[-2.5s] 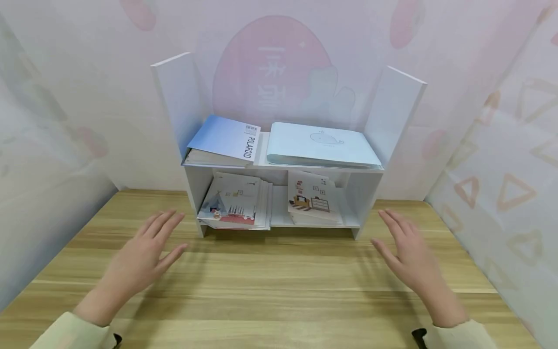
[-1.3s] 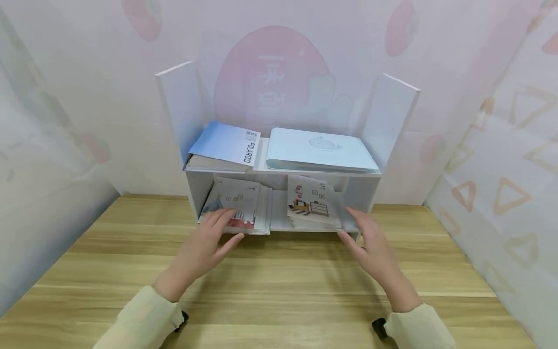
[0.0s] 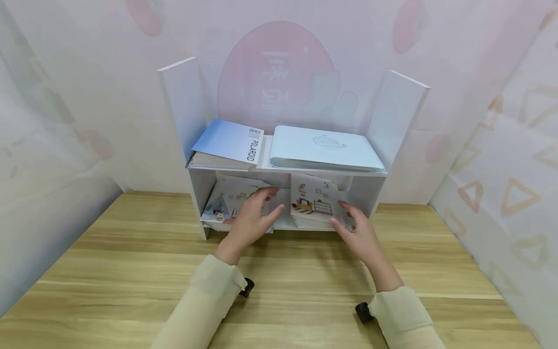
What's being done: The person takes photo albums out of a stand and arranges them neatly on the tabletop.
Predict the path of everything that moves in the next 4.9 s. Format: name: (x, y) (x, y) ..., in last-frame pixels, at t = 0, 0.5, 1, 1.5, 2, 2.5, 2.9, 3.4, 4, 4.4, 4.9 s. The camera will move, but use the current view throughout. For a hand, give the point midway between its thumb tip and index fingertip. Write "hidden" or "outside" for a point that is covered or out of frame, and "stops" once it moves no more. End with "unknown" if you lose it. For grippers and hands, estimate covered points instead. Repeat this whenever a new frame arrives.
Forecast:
stack of white albums with yellow armchair cover: (315, 201) (315, 201) (315, 201) (314, 200) (314, 200) (314, 201) (312, 203) (313, 208) (317, 214) stops
left hand: (274, 198) (281, 204) (286, 206) (287, 207) (287, 208) (288, 214) (286, 213) (285, 219) (286, 224) stops
right hand: (328, 210) (328, 212) (327, 214) (329, 216) (329, 218) (328, 220) (328, 223) (328, 228) (333, 234) stops

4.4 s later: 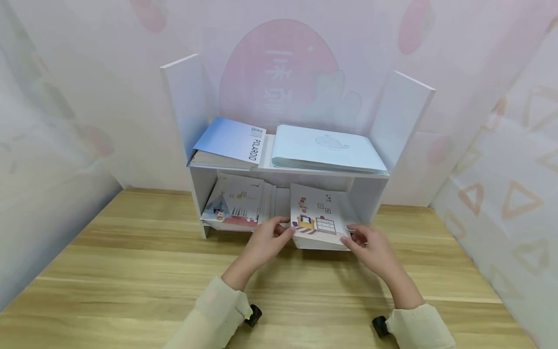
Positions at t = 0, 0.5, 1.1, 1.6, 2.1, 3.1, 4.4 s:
stack of white albums with yellow armchair cover: (318, 214) (318, 216) (320, 215) (322, 217) (323, 221) stops

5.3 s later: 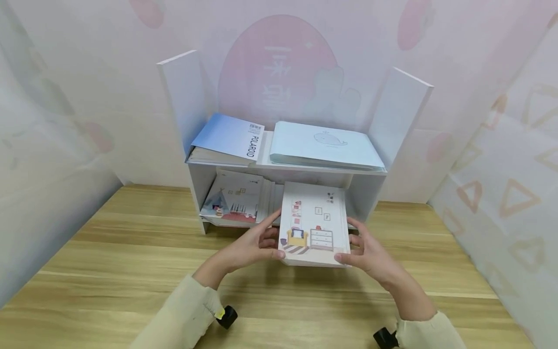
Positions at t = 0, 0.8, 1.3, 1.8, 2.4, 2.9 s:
stack of white albums with yellow armchair cover: (313, 223) (297, 233) (287, 238) (274, 241) (253, 243) (230, 246)
left hand: (277, 228) (260, 239) (247, 244) (231, 248) (208, 250) (179, 253)
right hand: (333, 235) (319, 247) (308, 253) (296, 250) (278, 251) (257, 253)

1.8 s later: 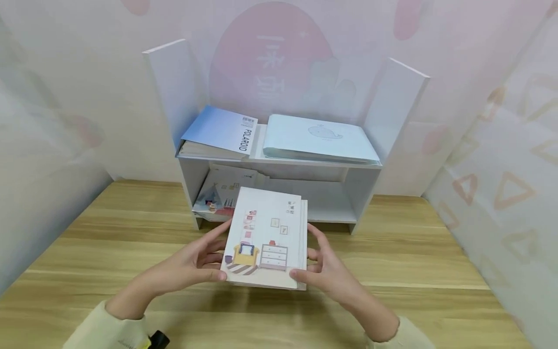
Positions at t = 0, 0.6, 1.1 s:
stack of white albums with yellow armchair cover: (268, 237) (247, 240) (223, 242)
left hand: (224, 244) (200, 247) (170, 251)
right hand: (291, 246) (273, 247) (251, 249)

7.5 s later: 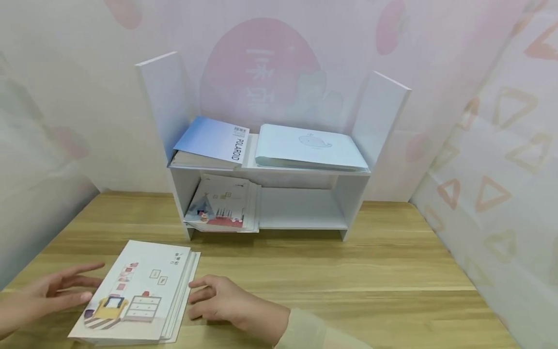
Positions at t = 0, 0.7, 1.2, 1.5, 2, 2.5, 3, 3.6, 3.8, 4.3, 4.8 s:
left hand: (92, 273) (120, 246) (151, 230) (169, 221) (179, 213) (182, 216) (186, 215) (189, 219) stops
right hand: (181, 297) (215, 254) (241, 230) (247, 223) (247, 217) (241, 219) (241, 222) (244, 220) (244, 221) (248, 217) (250, 219)

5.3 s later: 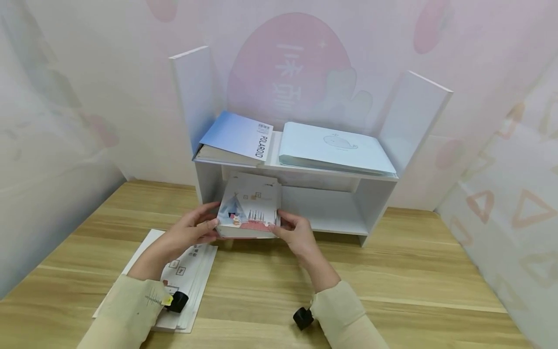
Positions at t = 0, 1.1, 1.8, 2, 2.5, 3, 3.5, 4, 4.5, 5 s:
stack of white albums with blue tent cover: (250, 204) (253, 204) (252, 202) (252, 203) (256, 203) (252, 206) (252, 211) (250, 217) (247, 226) (244, 234)
left hand: (212, 211) (213, 210) (213, 210) (213, 209) (215, 209) (210, 213) (208, 218) (206, 225) (200, 234) (195, 241)
right hand: (267, 219) (273, 216) (273, 215) (274, 216) (279, 213) (276, 215) (276, 221) (275, 228) (272, 238) (268, 246)

